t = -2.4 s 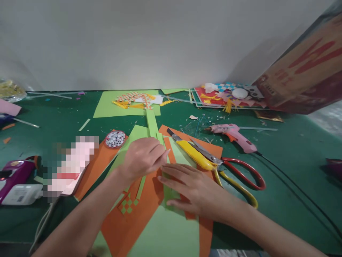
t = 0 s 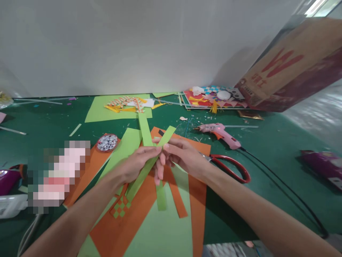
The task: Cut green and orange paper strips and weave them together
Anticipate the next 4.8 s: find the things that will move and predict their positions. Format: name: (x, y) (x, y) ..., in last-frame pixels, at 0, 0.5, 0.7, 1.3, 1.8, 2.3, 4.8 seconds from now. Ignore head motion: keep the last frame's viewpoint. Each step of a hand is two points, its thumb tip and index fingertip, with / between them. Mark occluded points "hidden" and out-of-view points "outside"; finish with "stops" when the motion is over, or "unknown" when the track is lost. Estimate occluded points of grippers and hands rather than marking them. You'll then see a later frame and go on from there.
light green paper strip: (150, 163) (160, 166) (157, 165) (153, 164) (153, 167) (151, 171) (143, 176)
left hand: (164, 146)/(163, 165) (169, 151)/(169, 165) (177, 155)/(172, 161) (170, 154)/(168, 169) (167, 154)/(168, 169) (167, 154)/(166, 169) (167, 152)/(163, 166)
right hand: (162, 144)/(156, 149) (167, 142)/(161, 146) (165, 145)/(170, 155) (163, 145)/(165, 149) (161, 146)/(170, 154) (162, 144)/(170, 153) (198, 189)/(191, 203)

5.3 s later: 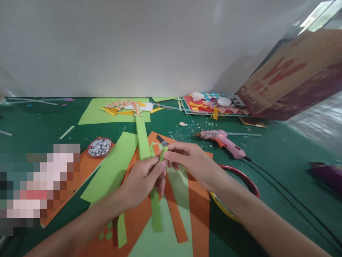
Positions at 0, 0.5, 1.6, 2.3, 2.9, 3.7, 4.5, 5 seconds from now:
light green paper strip: (137, 190) (137, 190) (138, 190) (138, 190) (140, 189) (143, 186) stops
left hand: (165, 162)/(161, 178) (167, 161)/(164, 178) (165, 162)/(166, 178) (166, 162)/(165, 179) (166, 163)/(165, 183) (166, 162)/(165, 180) (167, 163)/(166, 183) (167, 164)/(165, 184)
right hand: (161, 154)/(164, 161) (161, 154)/(167, 164) (161, 156)/(167, 163) (162, 156)/(167, 164) (162, 157)/(167, 163) (162, 158)/(170, 164) stops

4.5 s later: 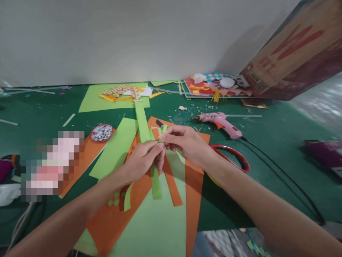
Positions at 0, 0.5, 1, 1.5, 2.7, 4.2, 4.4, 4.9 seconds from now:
light green paper strip: (142, 163) (142, 165) (141, 166) (141, 167) (142, 166) (147, 160) (151, 155) (155, 151)
right hand: (159, 137)/(167, 143) (159, 137)/(167, 142) (160, 136)/(171, 142) (160, 136)/(170, 141) (161, 133)/(169, 139) (159, 135)/(169, 144) (162, 130)/(174, 140) (160, 135)/(170, 142)

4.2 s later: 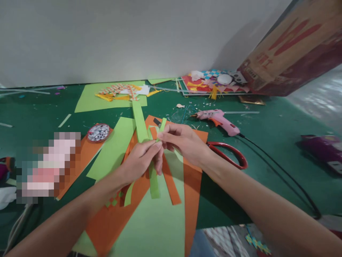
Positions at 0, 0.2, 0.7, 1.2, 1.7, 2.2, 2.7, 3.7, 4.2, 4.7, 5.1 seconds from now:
light green paper strip: (144, 160) (148, 155) (152, 150) (154, 147) (156, 144) (157, 144) (159, 140) (161, 135) (164, 131) (165, 129) (165, 126)

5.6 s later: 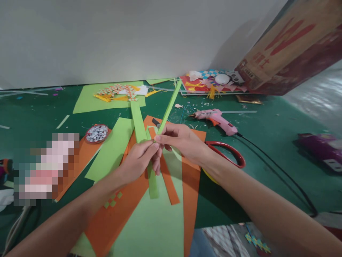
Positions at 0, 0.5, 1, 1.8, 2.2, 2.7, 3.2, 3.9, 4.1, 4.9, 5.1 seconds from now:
light green paper strip: (163, 124) (164, 122) (165, 119) (170, 115) (172, 110) (171, 110) (171, 109) (169, 101) (169, 99) (173, 92) (174, 92)
left hand: (159, 144)/(158, 158) (159, 144)/(157, 158) (158, 143)/(157, 158) (159, 143)/(158, 157) (159, 145)/(157, 160) (161, 147)/(156, 165) (160, 146)/(156, 162) stops
right hand: (152, 137)/(162, 143) (153, 137)/(162, 142) (153, 136)/(162, 143) (155, 133)/(164, 140) (157, 128)/(168, 138) (157, 128)/(168, 138) (157, 127)/(169, 138) (154, 134)/(165, 141) (153, 135)/(165, 141) (151, 140)/(164, 144) (152, 138)/(165, 144)

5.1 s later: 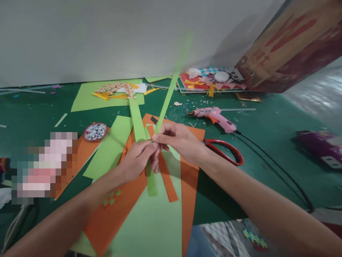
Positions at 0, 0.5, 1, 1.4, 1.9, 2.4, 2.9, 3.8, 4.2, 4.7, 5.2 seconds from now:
light green paper strip: (172, 89) (172, 90) (171, 89) (172, 94) (162, 97) (163, 98) (162, 102) (170, 91) (173, 89) (174, 91) (170, 93)

